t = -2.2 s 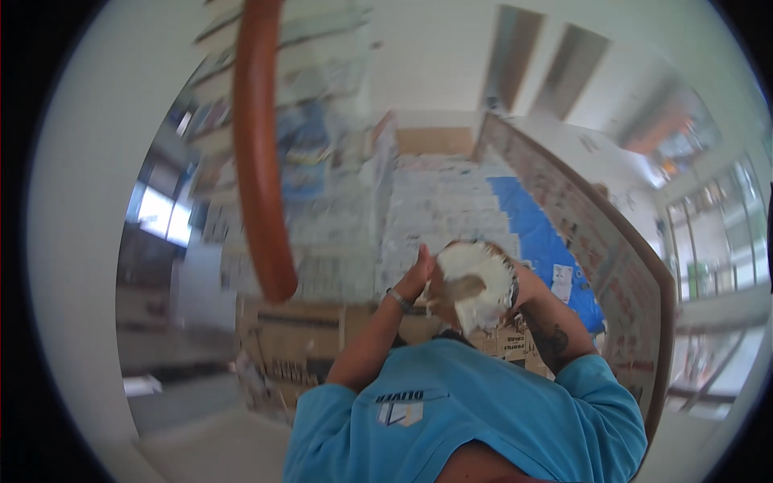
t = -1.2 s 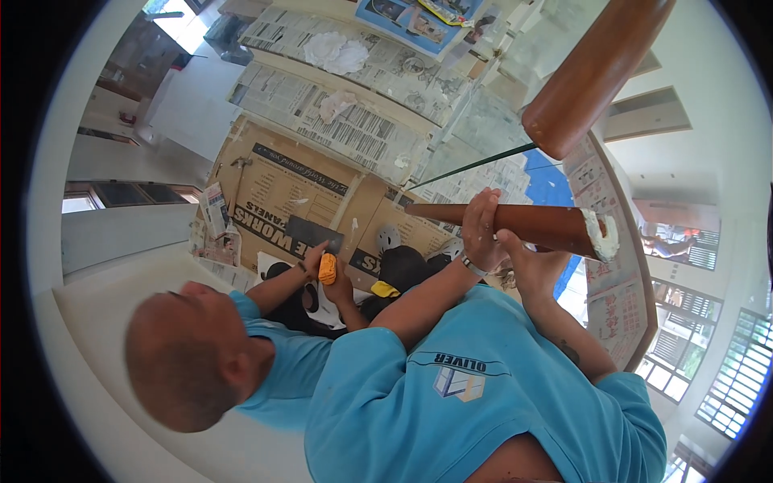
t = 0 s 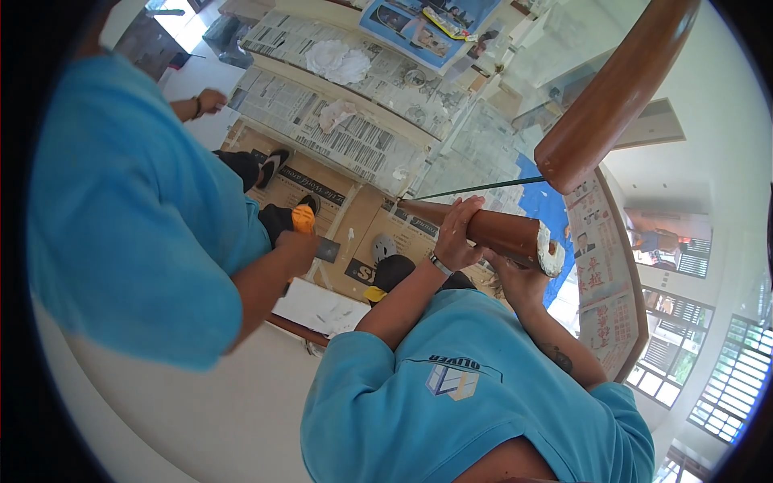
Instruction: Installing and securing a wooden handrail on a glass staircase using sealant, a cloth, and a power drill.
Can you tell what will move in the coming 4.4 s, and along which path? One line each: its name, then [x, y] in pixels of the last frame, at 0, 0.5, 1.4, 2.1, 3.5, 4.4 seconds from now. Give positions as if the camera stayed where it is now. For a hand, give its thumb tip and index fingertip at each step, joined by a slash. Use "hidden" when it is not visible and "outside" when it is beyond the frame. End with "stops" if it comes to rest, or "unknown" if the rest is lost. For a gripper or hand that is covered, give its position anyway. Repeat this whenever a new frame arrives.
grooved wooden handrail end piece: [489, 229] [479, 218] [493, 193] [511, 171] [513, 176] [583, 239]
left hand: [492, 238]/[480, 203] [480, 231]/[467, 194] [498, 217]/[477, 172] [516, 188]/[490, 149] [535, 186]/[500, 155] [605, 226]/[570, 226]
right hand: [485, 255]/[519, 231] [477, 243]/[506, 222] [493, 220]/[520, 199] [516, 191]/[542, 183] [659, 133]/[673, 85] [693, 193]/[717, 154]

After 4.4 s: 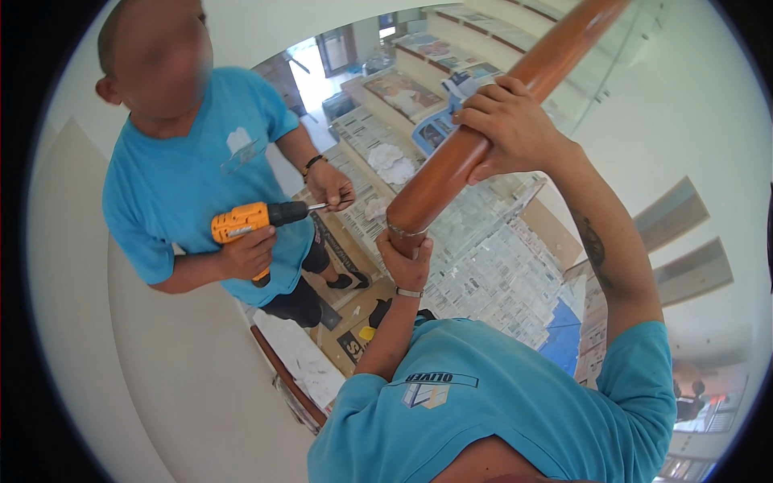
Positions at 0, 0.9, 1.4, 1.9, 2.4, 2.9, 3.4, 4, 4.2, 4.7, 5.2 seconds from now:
grooved wooden handrail end piece: [405, 242] [407, 250] [407, 250] [412, 245] [406, 255] [400, 261] [400, 261] [401, 260] [402, 257] [422, 223] [466, 226]
left hand: [433, 241]/[395, 227] [435, 237]/[390, 226] [436, 238]/[384, 225] [442, 233]/[394, 220] [437, 248]/[395, 235] [429, 254]/[390, 242] [434, 257]/[395, 240] [434, 255]/[397, 238] [434, 250]/[400, 235] [450, 211]/[415, 201] [461, 199]/[428, 189]
right hand: [480, 176]/[467, 119] [478, 197]/[466, 146] [495, 185]/[461, 147] [495, 180]/[468, 140] [438, 250]/[404, 221] [429, 257]/[396, 229] [436, 251]/[397, 230] [439, 250]/[399, 226] [438, 245]/[400, 222] [478, 167]/[473, 141] [507, 155]/[508, 136]

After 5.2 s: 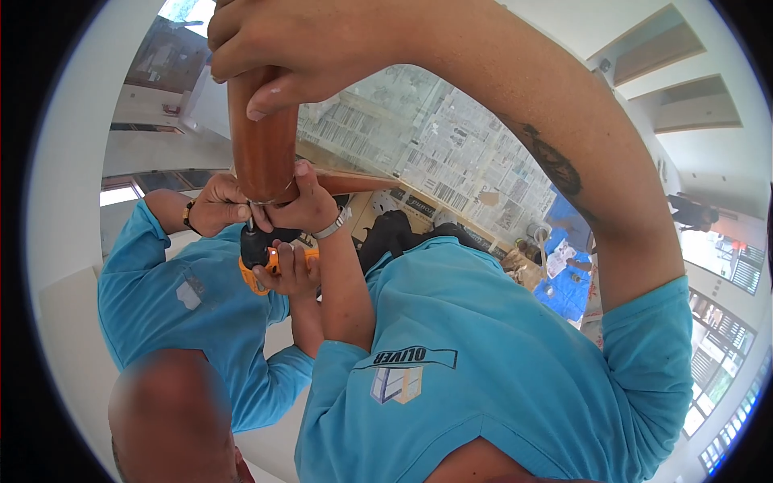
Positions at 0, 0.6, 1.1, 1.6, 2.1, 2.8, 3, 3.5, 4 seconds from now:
grooved wooden handrail end piece: [332, 182] [275, 220] [273, 249] [281, 262] [318, 301] [333, 288] [336, 285] [333, 286] [318, 294]
left hand: [296, 160]/[261, 163] [286, 189]/[251, 192] [288, 226]/[254, 222] [299, 246]/[265, 241] [321, 266]/[283, 258] [339, 265]/[300, 254] [340, 259]/[300, 250] [338, 262]/[295, 249] [325, 262]/[280, 254]
right hand: [262, 94]/[250, 57] [214, 149]/[193, 108] [212, 210]/[181, 183] [228, 252]/[191, 231] [272, 270]/[235, 259] [296, 263]/[266, 249] [298, 258]/[268, 244] [298, 255]/[267, 243] [275, 260]/[242, 249]

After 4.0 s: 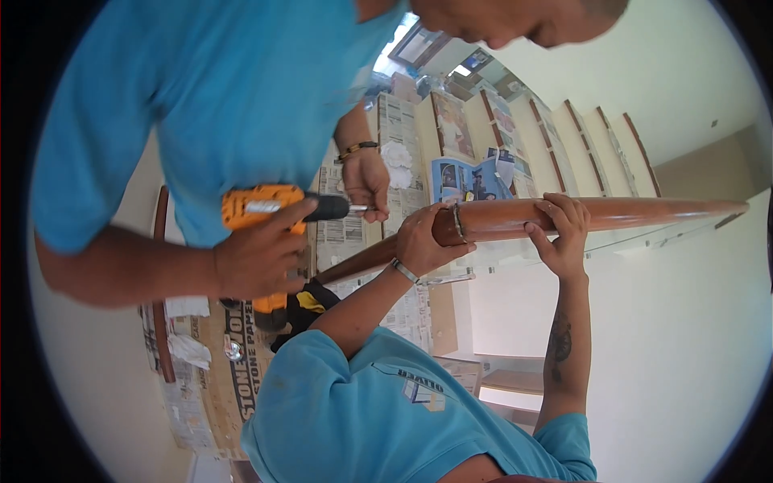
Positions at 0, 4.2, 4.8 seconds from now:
grooved wooden handrail end piece: [393, 248] [471, 279] [468, 282]
left hand: [471, 248]/[447, 205] [498, 258]/[474, 239] [496, 260]/[474, 240]

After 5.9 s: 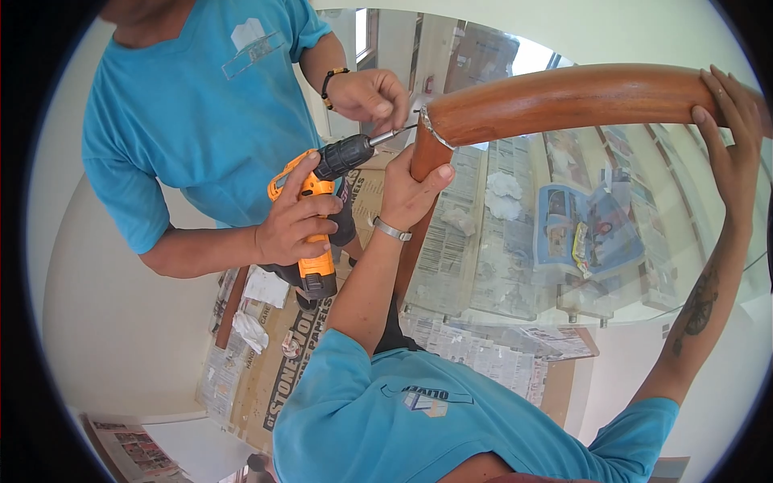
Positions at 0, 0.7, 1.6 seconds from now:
grooved wooden handrail end piece: [418, 217] [417, 180] [408, 175]
left hand: [452, 166]/[439, 157] [435, 190]/[424, 176] [422, 190]/[414, 165]
right hand: [702, 108]/[707, 74] [680, 124]/[684, 91] [649, 81]/[649, 83]

